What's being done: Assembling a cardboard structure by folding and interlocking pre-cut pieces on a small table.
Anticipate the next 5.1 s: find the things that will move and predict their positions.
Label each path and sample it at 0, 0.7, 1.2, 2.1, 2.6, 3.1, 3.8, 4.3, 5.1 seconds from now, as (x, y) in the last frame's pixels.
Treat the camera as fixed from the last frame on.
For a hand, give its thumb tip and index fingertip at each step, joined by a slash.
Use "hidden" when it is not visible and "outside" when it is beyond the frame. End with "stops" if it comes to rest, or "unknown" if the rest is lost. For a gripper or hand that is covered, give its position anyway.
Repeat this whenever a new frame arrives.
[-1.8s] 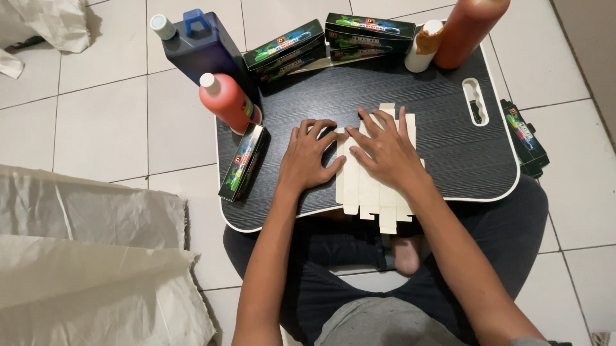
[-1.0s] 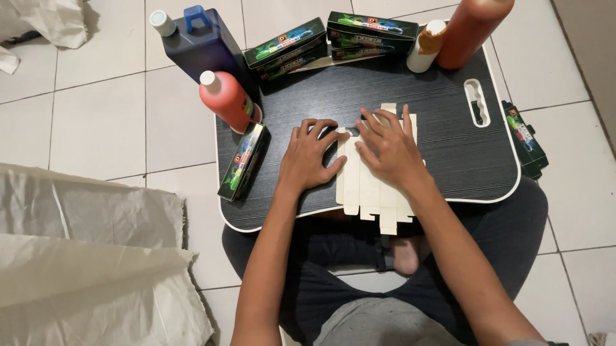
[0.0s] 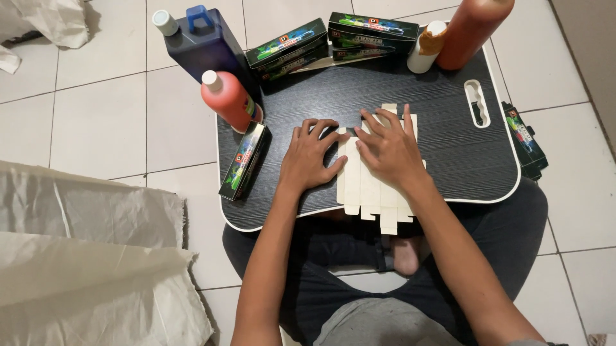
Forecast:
right hand: (359, 144)/(356, 133) (364, 140)/(361, 128) (354, 148)/(353, 130) (355, 147)/(352, 132) (356, 147)/(353, 130) (355, 147)/(351, 121) (361, 143)/(356, 114) (357, 147)/(351, 128) (358, 146)/(352, 133)

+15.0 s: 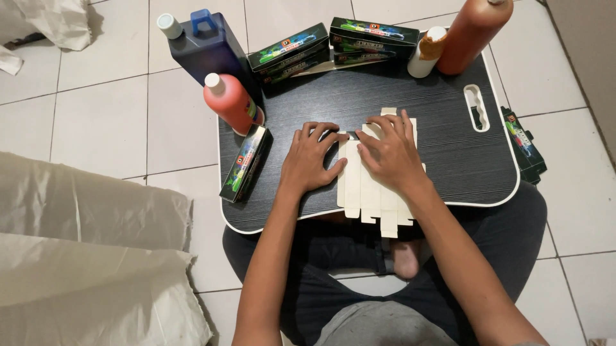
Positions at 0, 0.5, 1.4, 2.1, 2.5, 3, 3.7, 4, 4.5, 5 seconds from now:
left hand: (344, 162)/(345, 138) (344, 162)/(344, 139) (344, 162)/(344, 139) (344, 162)/(345, 138) (345, 161)/(345, 137) (344, 162)/(345, 134) (344, 165)/(349, 135) (344, 165)/(343, 132) (356, 155)/(358, 130) (355, 155)/(357, 130)
right hand: (360, 147)/(357, 134) (360, 146)/(359, 131) (362, 144)/(360, 131) (357, 151)/(353, 135) (360, 147)/(358, 136) (367, 141)/(367, 125) (369, 147)/(375, 115) (368, 147)/(375, 129) (368, 148)/(374, 139) (363, 150)/(363, 128)

